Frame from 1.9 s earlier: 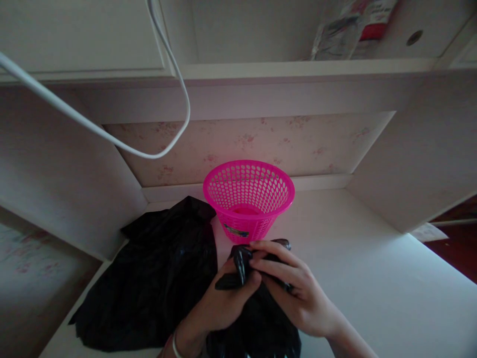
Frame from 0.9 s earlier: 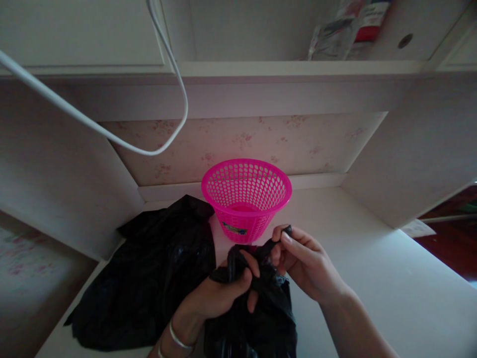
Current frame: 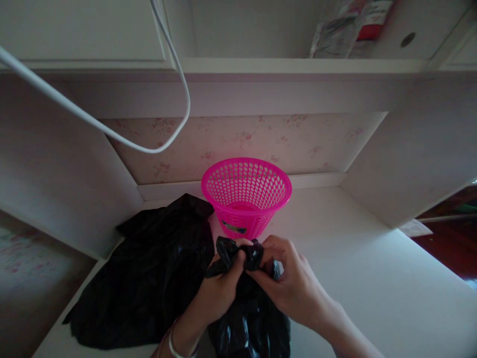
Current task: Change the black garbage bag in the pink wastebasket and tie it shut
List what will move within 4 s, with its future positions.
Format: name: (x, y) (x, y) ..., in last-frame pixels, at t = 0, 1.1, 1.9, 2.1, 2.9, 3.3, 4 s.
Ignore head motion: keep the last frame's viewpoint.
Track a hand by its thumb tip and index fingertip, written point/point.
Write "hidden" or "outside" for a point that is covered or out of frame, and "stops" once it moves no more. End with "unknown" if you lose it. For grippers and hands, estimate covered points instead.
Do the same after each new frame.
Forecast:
filled black garbage bag: (252, 313) (260, 314) (268, 309) (268, 295) (257, 310) (251, 316) (278, 292)
left hand: (244, 251)/(251, 246) (243, 286)/(262, 274) (256, 294)/(273, 280) (261, 321)/(273, 318) (271, 260)/(275, 263) (265, 246)/(267, 254) (257, 267)/(255, 254)
right hand: (255, 263)/(258, 251) (267, 264)/(250, 241) (276, 228)/(273, 241) (281, 221)/(281, 235) (282, 248)/(282, 240) (237, 300)/(236, 263) (287, 281)/(280, 273)

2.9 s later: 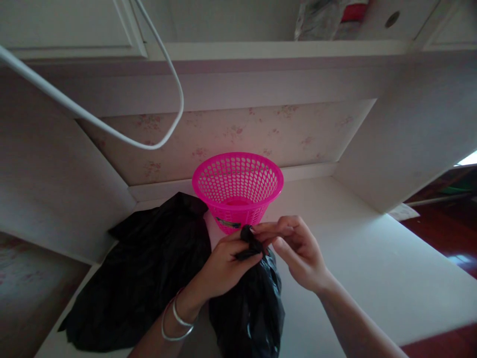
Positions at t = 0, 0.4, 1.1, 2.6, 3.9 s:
filled black garbage bag: (248, 303) (241, 308) (267, 281) (318, 215) (318, 215)
empty black garbage bag: (140, 277) (140, 277) (140, 277) (152, 273) (114, 258)
left hand: (263, 252)/(268, 255) (256, 239)/(259, 247) (249, 261)/(248, 248) (96, 277)/(92, 278) (138, 265)/(134, 257)
right hand: (273, 241)/(272, 232) (232, 294)/(230, 258) (280, 272)/(274, 264) (353, 206)/(352, 198) (246, 219)/(244, 201)

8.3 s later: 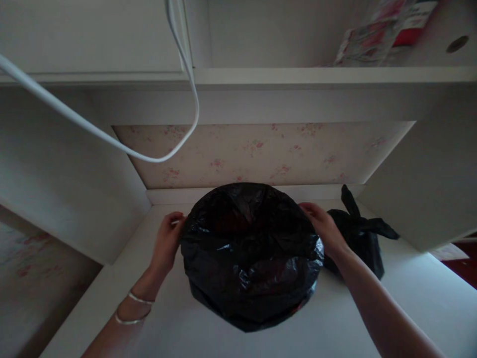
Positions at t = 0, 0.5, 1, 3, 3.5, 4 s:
empty black garbage bag: hidden (252, 244) (256, 244) (252, 261) (239, 269) (246, 259)

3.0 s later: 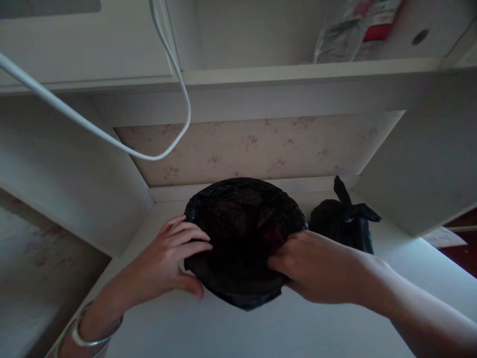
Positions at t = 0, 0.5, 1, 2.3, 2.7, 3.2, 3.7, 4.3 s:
empty black garbage bag: (244, 241) (232, 247) (239, 239) (236, 244) (236, 237) (239, 230) (230, 249) (242, 240)
left hand: (208, 318)/(214, 254) (213, 279)/(205, 293) (244, 308)/(239, 293) (195, 245)/(203, 241) (242, 309)/(218, 290) (232, 292)/(233, 283) (180, 229)/(182, 242) (210, 269)/(214, 283)
right hand: (285, 273)/(283, 278) (281, 322)/(244, 263) (268, 347)/(258, 306) (279, 292)/(281, 276) (281, 321)/(259, 285) (240, 305)/(251, 288) (277, 297)/(260, 263) (296, 323)/(275, 284)

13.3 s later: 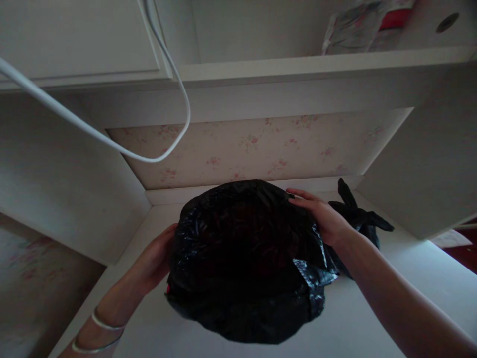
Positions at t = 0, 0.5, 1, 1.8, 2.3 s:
empty black garbage bag: (248, 262) (244, 257) (242, 248) (242, 238) (243, 239)
left hand: (190, 231)/(193, 225) (184, 213)/(193, 212) (188, 215)/(186, 195) (185, 194)/(181, 184) (166, 232)/(168, 221)
right hand: (286, 201)/(284, 190) (279, 192)/(277, 182) (282, 194)/(264, 185) (287, 171)/(282, 165) (308, 204)/(303, 187)

